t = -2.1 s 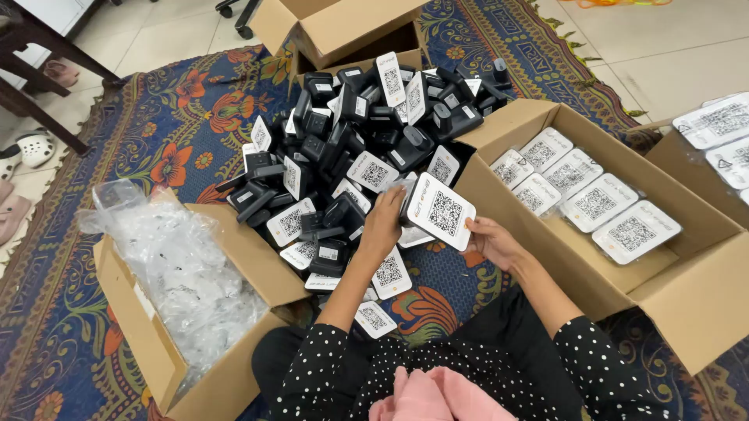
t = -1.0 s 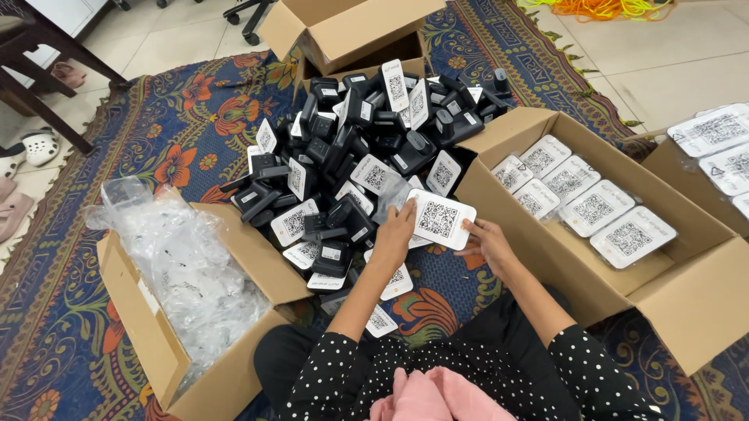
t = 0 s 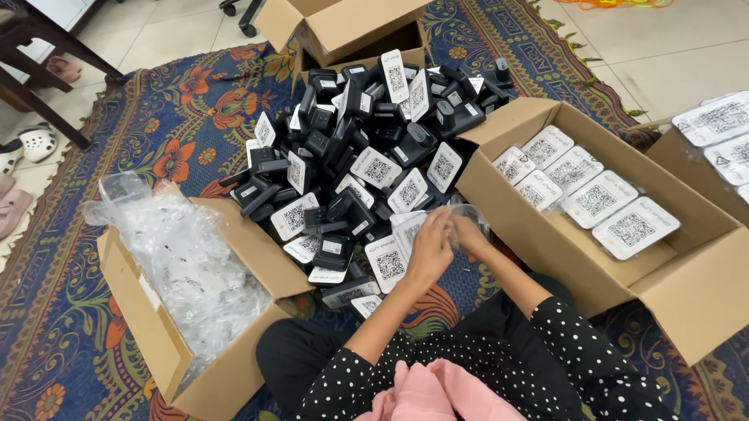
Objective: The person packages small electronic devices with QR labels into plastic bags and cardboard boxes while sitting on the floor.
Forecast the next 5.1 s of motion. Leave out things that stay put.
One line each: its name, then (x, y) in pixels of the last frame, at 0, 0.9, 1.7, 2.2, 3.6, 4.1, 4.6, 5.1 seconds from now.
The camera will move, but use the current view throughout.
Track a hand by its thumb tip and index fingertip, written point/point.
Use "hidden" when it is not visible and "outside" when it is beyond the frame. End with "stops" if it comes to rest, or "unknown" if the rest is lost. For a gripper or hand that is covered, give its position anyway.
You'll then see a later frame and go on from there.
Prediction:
black device with white QR face: (414, 234) (429, 280) (433, 285) (439, 268) (580, 216) (569, 219) (567, 224) hidden
clear plastic bag: (435, 228) (436, 259) (435, 278) (440, 264) (580, 216) (569, 219) (567, 224) hidden
left hand: (442, 235)/(448, 209) (416, 248)/(421, 234) (435, 281)/(439, 255) (430, 254)/(425, 239) (560, 244)/(547, 229) (556, 235)/(549, 230) (406, 222)/(400, 197) (240, 277)/(224, 263)
right hand: (443, 229)/(443, 221) (441, 260)/(457, 224) (437, 256)/(444, 238) (449, 235)/(455, 228) (562, 244)/(586, 223) (552, 246)/(588, 240) (445, 211)/(449, 193) (259, 285)/(256, 258)

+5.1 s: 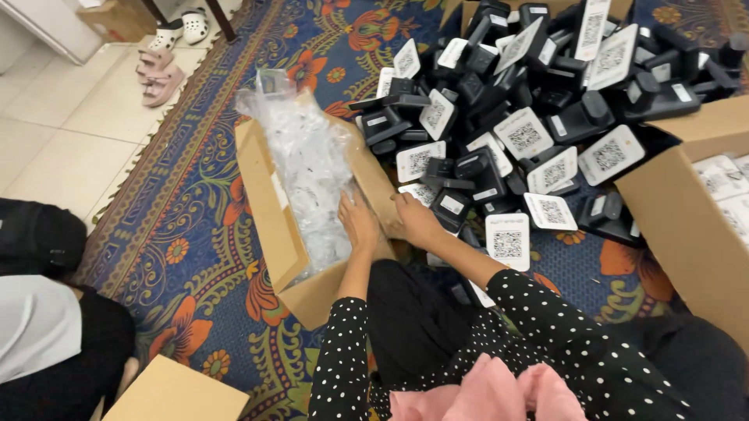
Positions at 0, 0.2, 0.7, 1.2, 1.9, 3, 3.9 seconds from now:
clear plastic bag: hidden hidden (333, 145) (340, 152) (437, 168) (464, 205) (451, 216)
left hand: (364, 208)/(354, 190) (353, 204)/(347, 180) (354, 192)/(347, 182) (365, 196)/(345, 185) (414, 218)/(418, 194) (416, 208)/(421, 192) (400, 203)/(409, 202)
right hand: (388, 222)/(393, 196) (380, 228)/(378, 199) (387, 231)/(388, 204) (386, 234)/(385, 203) (486, 204)/(482, 200) (522, 192)/(511, 180) (490, 228)/(489, 199)

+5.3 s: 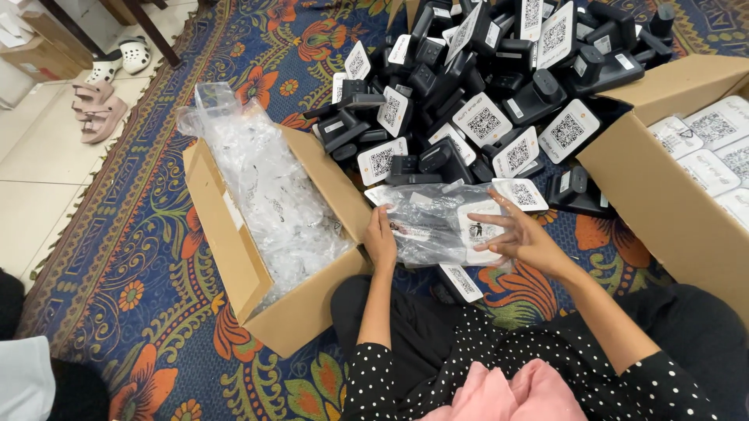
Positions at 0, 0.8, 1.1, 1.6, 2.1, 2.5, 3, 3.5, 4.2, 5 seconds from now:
black device with white QR face: (482, 232) (482, 232) (482, 232) (470, 226) (466, 222) (554, 179) (520, 212) (512, 223) (500, 204) (504, 243)
clear plastic bag: (442, 223) (453, 222) (442, 223) (436, 205) (434, 204) (455, 198) (475, 210) (448, 198) (470, 191) (516, 240)
left hand: (382, 209)/(389, 206) (448, 213)/(422, 196) (495, 230)/(478, 191) (444, 217)/(451, 215) (429, 207)/(430, 186) (439, 196)/(444, 174) (471, 204)/(487, 175) (503, 222)/(523, 186) (537, 249)/(558, 209) (550, 269)/(572, 221)
right hand: (491, 246)/(491, 188) (489, 255)/(501, 188) (494, 258)/(497, 191) (489, 254)/(505, 242) (488, 236)/(486, 235) (585, 205)/(565, 195) (568, 218)/(549, 209) (554, 225)/(539, 218) (548, 222)/(537, 211) (534, 236)/(529, 224)

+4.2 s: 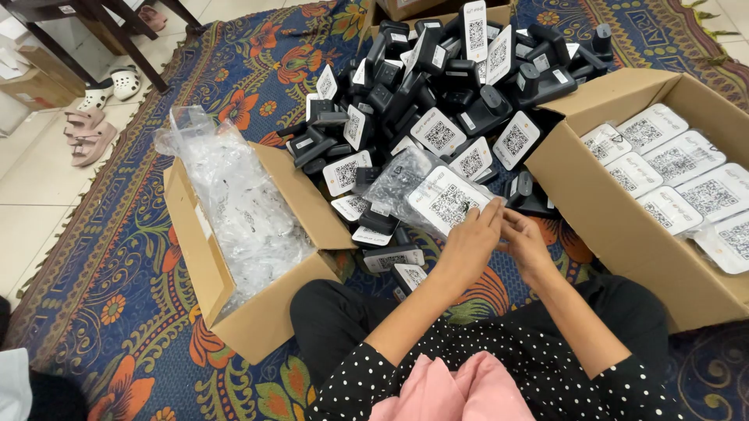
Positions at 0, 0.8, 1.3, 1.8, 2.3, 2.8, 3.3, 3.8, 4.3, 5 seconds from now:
black device with white QR face: (452, 203) (457, 240) (476, 284) (467, 282) (466, 287) (465, 285) (470, 283) (468, 278) (535, 207) (711, 258)
clear plastic bag: (424, 193) (466, 236) (478, 272) (474, 260) (474, 277) (471, 281) (473, 280) (469, 276) (539, 203) (713, 257)
left hand: (481, 243)/(496, 204) (492, 259)/(506, 214) (460, 268)/(459, 233) (446, 261)/(442, 229) (464, 257)/(472, 224) (466, 248)/(464, 238) (463, 248)/(469, 244) (473, 259)/(461, 252) (480, 203)/(495, 199) (655, 247)/(661, 241)
right hand: (496, 219)/(488, 210) (487, 233)/(483, 222) (476, 253)/(471, 248) (470, 267)/(489, 215) (480, 249)/(481, 229) (468, 270)/(481, 247) (466, 276)/(470, 266) (470, 270)/(484, 256) (550, 217)/(561, 194) (718, 262)/(746, 234)

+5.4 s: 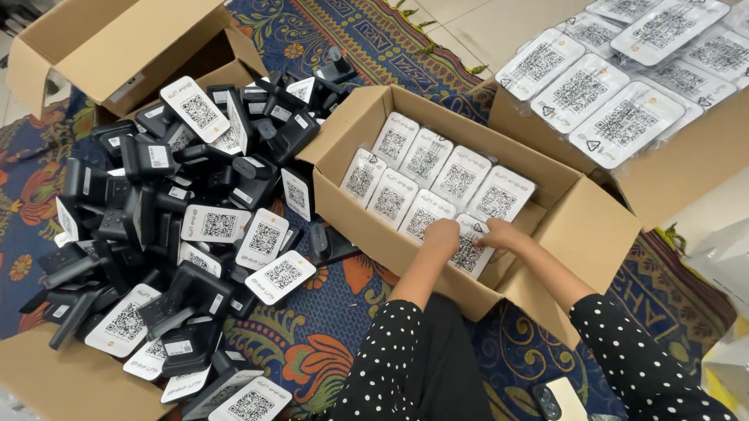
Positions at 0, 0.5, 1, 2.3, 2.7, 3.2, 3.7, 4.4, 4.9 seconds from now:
clear plastic bag: hidden hidden hidden hidden hidden outside (61, 368) (138, 379) (139, 380)
left hand: (450, 240)/(451, 236) (453, 227)/(455, 220) (294, 278)/(288, 259) outside outside outside outside/(34, 420) (84, 404)/(86, 396) (77, 408)/(84, 408)
right hand: (472, 243)/(478, 232) (469, 251)/(486, 241) (322, 274)/(315, 251) outside/(76, 398) outside/(68, 408) outside/(75, 410) (134, 350)/(141, 339) (141, 364)/(137, 355) (128, 355)/(132, 366)

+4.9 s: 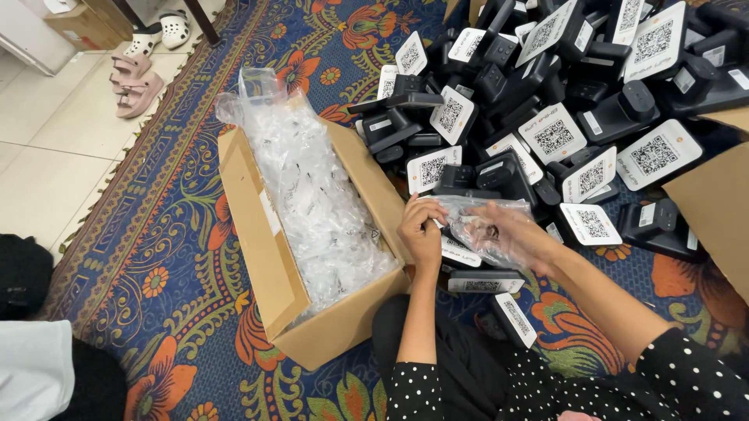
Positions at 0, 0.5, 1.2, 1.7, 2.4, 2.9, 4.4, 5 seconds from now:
clear plastic bag: (482, 229) (486, 204) (484, 228) (500, 235) (510, 282) (521, 255) (486, 222) (472, 216)
left hand: (429, 216)/(440, 220) (483, 219)/(462, 199) (510, 236)/(504, 233) (423, 197)/(434, 201) (443, 201)/(462, 202) (450, 209)/(460, 214) (551, 252)/(526, 208) (492, 232)/(493, 215)
right hand: (490, 204)/(465, 213) (504, 188)/(462, 196) (456, 244)/(452, 208) (488, 233)/(462, 206) (469, 256)/(445, 264) (491, 212)/(456, 207) (562, 200)/(518, 208) (511, 267)/(508, 255)

